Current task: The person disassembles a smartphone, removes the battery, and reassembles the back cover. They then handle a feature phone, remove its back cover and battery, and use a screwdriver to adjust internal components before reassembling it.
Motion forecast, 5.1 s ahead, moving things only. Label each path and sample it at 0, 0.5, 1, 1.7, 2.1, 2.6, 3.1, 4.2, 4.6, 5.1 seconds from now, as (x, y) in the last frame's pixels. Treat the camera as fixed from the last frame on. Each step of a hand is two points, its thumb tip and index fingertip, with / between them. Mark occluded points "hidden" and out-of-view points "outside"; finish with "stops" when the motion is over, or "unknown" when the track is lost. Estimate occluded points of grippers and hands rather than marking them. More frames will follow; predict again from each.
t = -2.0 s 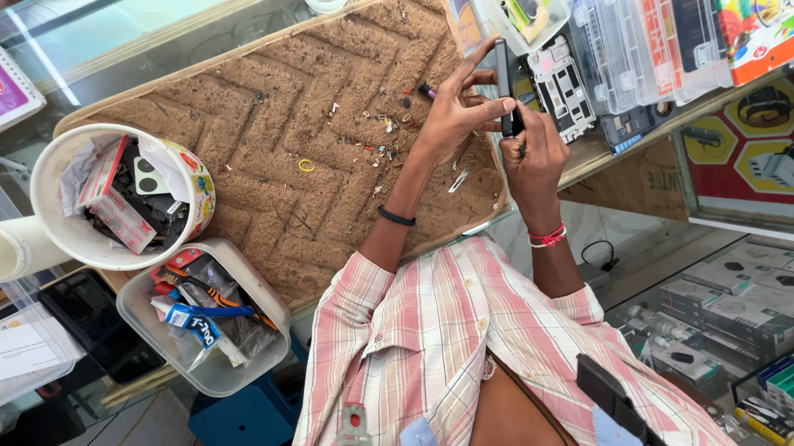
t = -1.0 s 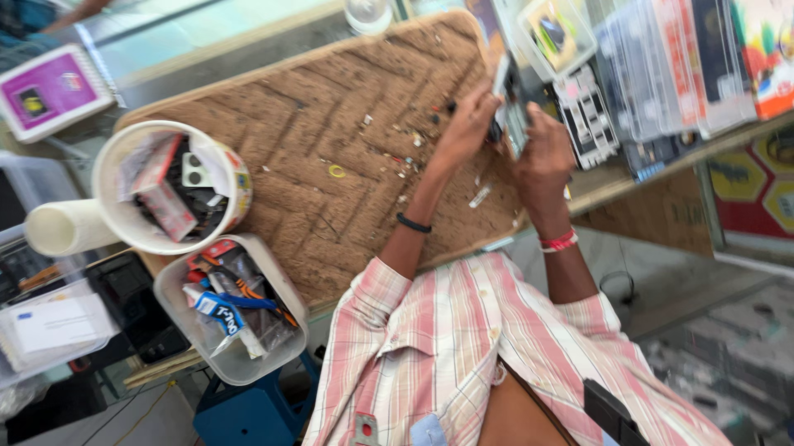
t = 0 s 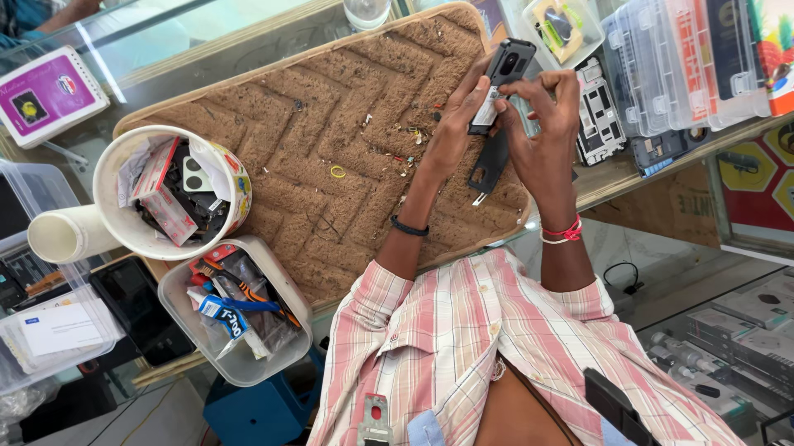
black feature phone: (499, 85) (434, 70) (460, 83) (503, 92) (499, 91) (508, 94) (514, 98) (511, 89) (513, 88) (504, 90)
white-labelled phone battery: (486, 107) (454, 149) stops
black phone battery with white reverse label: hidden hidden (560, 160) (577, 153) (547, 135) (502, 123) (506, 120) (506, 105) (508, 104) (500, 103)
left hand: (479, 85)/(498, 58) (415, 76)/(432, 45) (459, 79)/(467, 62) (484, 88)/(517, 63) (479, 87)/(509, 59) (484, 95)/(503, 66) (491, 98)/(510, 74) (493, 94)/(517, 68) (496, 89)/(520, 66) (484, 79)/(503, 47)
right hand: (496, 102)/(509, 92) (495, 141)/(505, 139) (562, 171)/(577, 153) (575, 158)/(583, 142) (543, 157)/(550, 127) (507, 119)/(507, 102) (509, 116)/(511, 97) (489, 125)/(500, 115) (498, 124)/(497, 115) (502, 126)/(498, 117)

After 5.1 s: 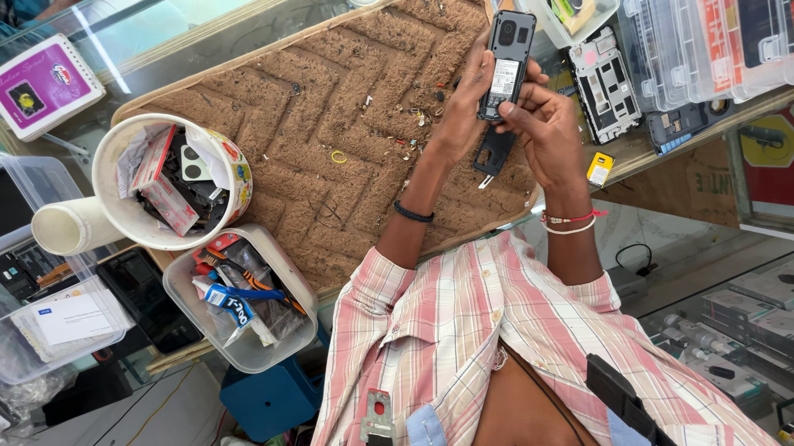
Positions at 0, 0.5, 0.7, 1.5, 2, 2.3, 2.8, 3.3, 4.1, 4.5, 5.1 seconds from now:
black feature phone: (506, 67) (506, 65) (502, 61) (529, 62) (539, 63) (515, 56) (506, 72) (507, 60) (505, 59) (510, 64) (507, 66)
black phone battery with white reverse label: (502, 82) (503, 82) (499, 78) (526, 79) (530, 84) (557, 89) (582, 109) (545, 119) (527, 97) (501, 86) (499, 87)
left hand: (484, 56)/(506, 19) (479, 54)/(513, 38) (475, 50)/(514, 44) (505, 60)/(531, 48) (518, 59)/(540, 44) (487, 51)/(526, 43) (477, 79)/(514, 51) (483, 67)/(516, 50) (476, 54)/(515, 44) (485, 60)/(518, 45) (482, 63)/(511, 53)
right hand: (504, 106)/(500, 96) (501, 108)/(500, 95) (499, 106)/(508, 85) (548, 78)/(552, 66) (526, 82)/(559, 81) (551, 89)/(568, 77) (597, 117)/(599, 87) (568, 111)/(540, 79) (536, 101)/(546, 76) (521, 99)/(507, 77) (504, 82)/(503, 70)

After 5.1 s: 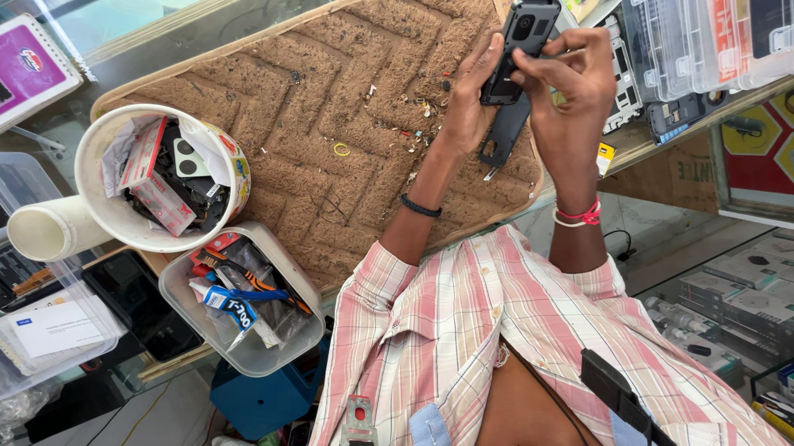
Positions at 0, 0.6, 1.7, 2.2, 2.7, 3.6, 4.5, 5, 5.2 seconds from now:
black feature phone: (520, 52) (516, 43) (480, 35) (503, 50) (505, 44) stops
black phone back cover: (504, 134) (504, 134) (523, 123) (548, 73) (505, 44) (506, 50) (510, 50) stops
black phone battery with white reverse label: (510, 74) (510, 64) (483, 60) (502, 67) hidden hidden hidden hidden hidden
left hand: (492, 48)/(521, 38) (489, 36)/(527, 25) (474, 21)/(496, 14) (474, 36)/(512, 19) (484, 35)/(501, 7) (480, 37)/(516, 13) (489, 36)/(517, 12) (473, 35)/outside (474, 37)/(513, 2)
right hand: (517, 69)/(518, 57) (512, 69)/(540, 50) (521, 111)/(531, 91) (540, 69)/(546, 61) (516, 96)/(513, 52) (510, 115)/(507, 68) (505, 102)/(528, 62) (489, 94)/(528, 55) (492, 92)/(528, 55)

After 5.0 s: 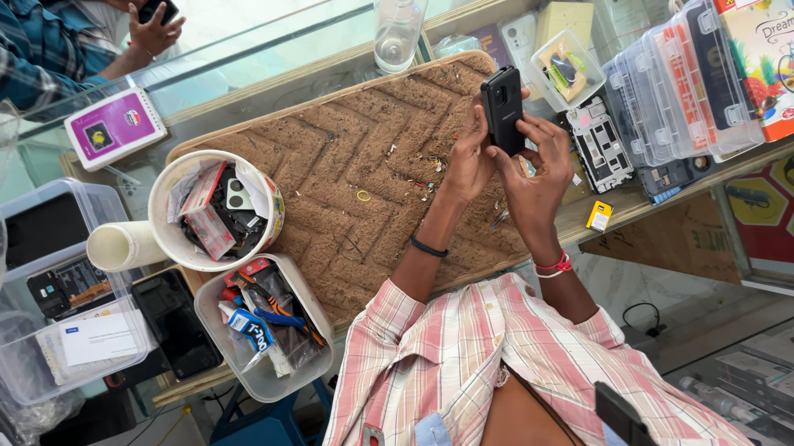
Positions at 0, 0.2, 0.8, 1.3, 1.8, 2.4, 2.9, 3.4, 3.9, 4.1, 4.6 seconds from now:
black feature phone: (502, 113) (504, 113) (506, 115) (504, 114) (501, 114) (511, 136) (510, 119) (515, 124) (481, 115) (474, 108) (468, 105)
black phone back cover: (504, 113) (506, 113) (507, 115) (504, 114) (501, 114) (511, 138) (510, 123) (514, 125) (480, 116) (473, 111) (468, 105)
left hand: (476, 106)/(503, 82) (476, 108)/(507, 84) (474, 101)/(515, 93) (472, 102)/(512, 89) (470, 104)/(512, 94) (497, 116)/(515, 109) (485, 108)/(503, 99) (492, 103)/(511, 103) (447, 94)/(461, 96) (435, 89)/(449, 81) (433, 82)/(447, 60)
right hand: (489, 149)/(518, 120) (491, 148)/(518, 120) (496, 149)/(519, 122) (496, 150)/(516, 125) (494, 150)/(510, 126) (532, 118)/(532, 103) (515, 113)/(523, 98) (499, 123)/(512, 107) (473, 115)/(479, 97) (472, 111)/(476, 100) (489, 108)/(473, 109)

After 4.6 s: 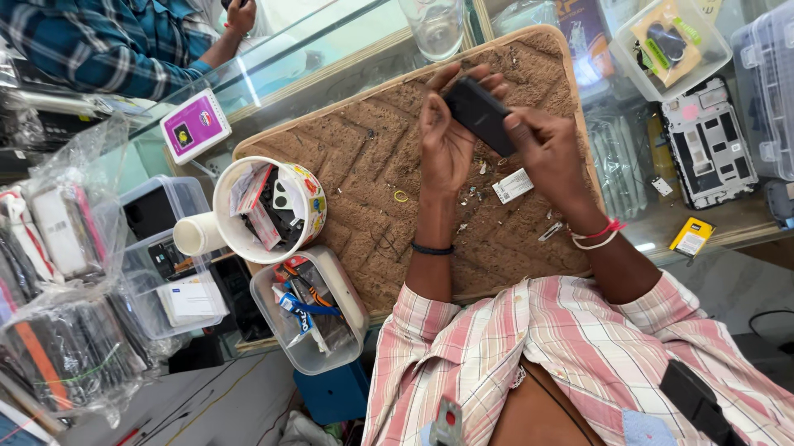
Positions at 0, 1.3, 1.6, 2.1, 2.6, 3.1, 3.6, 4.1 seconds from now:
black feature phone: (481, 115) (513, 100) (510, 99) (537, 116) (530, 113) (519, 117) (531, 119) (534, 113)
black phone back cover: (481, 115) (505, 102) (504, 101) (527, 118) (523, 115) (511, 122) (520, 121) (521, 115)
left hand: (439, 95)/(459, 68) (489, 112)/(469, 71) (493, 104)/(478, 80) (516, 120)/(519, 95) (523, 116)/(518, 100) (498, 112)/(494, 100) (507, 113)/(510, 104) (504, 113)/(502, 94)
right hand: (503, 120)/(493, 116) (545, 101)/(544, 76) (536, 113)/(540, 86) (528, 130)/(539, 95) (524, 117)/(534, 94) (527, 126)/(527, 96) (527, 121)/(530, 99) (536, 121)/(540, 105)

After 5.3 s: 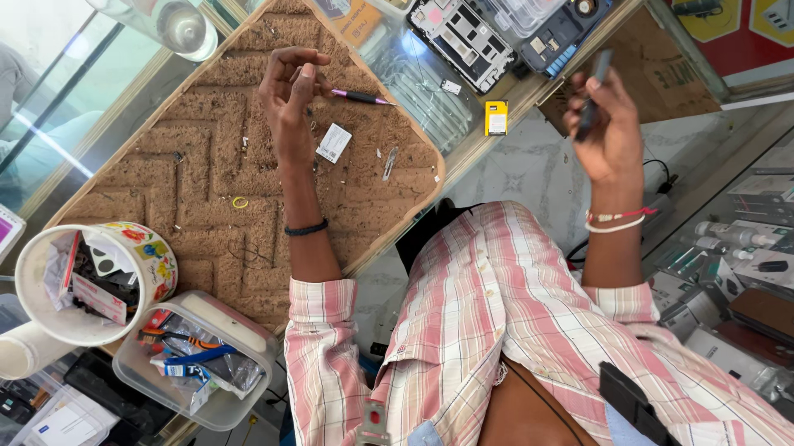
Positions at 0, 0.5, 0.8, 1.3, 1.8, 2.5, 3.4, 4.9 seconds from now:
black feature phone: (593, 95) (609, 36) (594, 30) (587, 24) stops
yellow phone battery: (496, 119) (496, 119) (496, 119) (495, 131) (537, 121) (492, 11) stops
white feature phone: hidden hidden (589, 27) (589, 27) (589, 27) (589, 27) (589, 27) (548, 278)
left hand: (310, 69)/(312, 59) (321, 76)/(325, 63) (327, 76)/(331, 65) (336, 77)/(339, 65) (337, 76)/(337, 66) (327, 70)/(328, 60) (308, 60)/(311, 52) (410, 284)/(406, 281)
right hand: (594, 83)/(593, 67) (617, 31)/(631, 30) (594, 46)/(621, 34) (500, 134)/(526, 110) (527, 119)/(534, 101) (468, 114)/(469, 100) (485, 87)/(488, 76) (569, 235)/(559, 198)

